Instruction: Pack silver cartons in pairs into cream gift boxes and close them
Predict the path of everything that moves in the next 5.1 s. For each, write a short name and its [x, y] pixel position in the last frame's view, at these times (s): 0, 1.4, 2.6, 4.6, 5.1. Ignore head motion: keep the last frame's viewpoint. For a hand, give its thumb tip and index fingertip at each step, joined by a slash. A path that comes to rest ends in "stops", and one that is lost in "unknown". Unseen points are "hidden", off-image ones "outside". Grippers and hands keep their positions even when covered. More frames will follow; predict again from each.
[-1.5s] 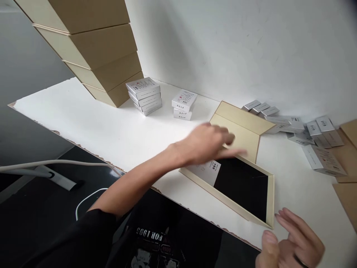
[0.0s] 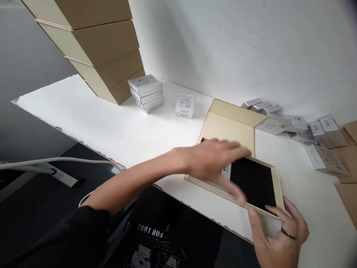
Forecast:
cream gift box: [237, 181] [244, 177] [237, 177] [231, 174] [240, 172]
small silver carton: [223, 174] hidden [203, 155] [203, 155] [211, 167]
small silver carton: [185, 103] [236, 175] [250, 189] [245, 186] hidden
small silver carton: [184, 114] [184, 114] [184, 114] hidden [258, 187]
left hand: [240, 190]/[244, 156] [223, 188]/[235, 162] [232, 200]/[245, 173] unknown
right hand: [246, 208]/[265, 208] [246, 208]/[275, 200] [259, 213]/[278, 202] [248, 207]/[274, 202] [259, 214]/[297, 208]

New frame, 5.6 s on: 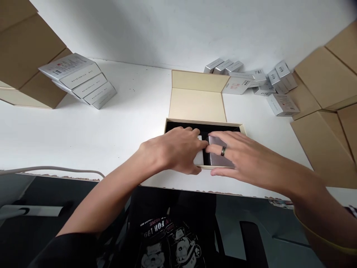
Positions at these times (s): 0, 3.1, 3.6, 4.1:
cream gift box: [205, 143] hidden outside outside

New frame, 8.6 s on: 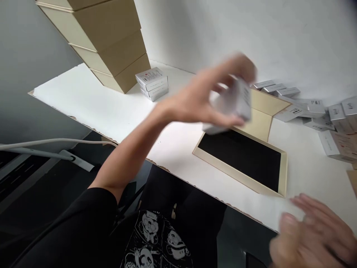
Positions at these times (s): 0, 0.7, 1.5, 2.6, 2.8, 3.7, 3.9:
cream gift box: [243, 158] [247, 157] [242, 158] [248, 158] [247, 161] [251, 160] [251, 159]
silver carton: [230, 104] [229, 160] [216, 149] hidden hidden hidden hidden
silver carton: [151, 77] [151, 77] hidden [234, 165] [227, 154] hidden hidden
silver carton: [155, 88] [155, 88] [155, 88] [155, 88] [155, 88] [240, 163] [235, 156]
left hand: [229, 121]/[244, 91] [225, 174]/[240, 155] unknown
right hand: [261, 200]/[277, 206] [243, 184]/[262, 181] [241, 185]/[263, 181] [248, 186]/[270, 181] [250, 190]/[272, 182] [247, 187]/[270, 182] [248, 186]/[270, 181]

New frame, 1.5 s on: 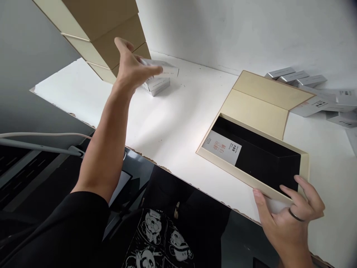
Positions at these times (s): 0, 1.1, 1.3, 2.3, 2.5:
cream gift box: [254, 160] [262, 161] [259, 164] [265, 164] [265, 163]
silver carton: hidden [242, 167] [236, 155] hidden hidden
silver carton: [156, 82] [156, 82] [156, 82] [250, 166] [245, 157]
right hand: [250, 189]/[278, 187] [259, 191]/[286, 186] [261, 195]/[288, 188] [257, 192]/[286, 188] [258, 190]/[286, 188]

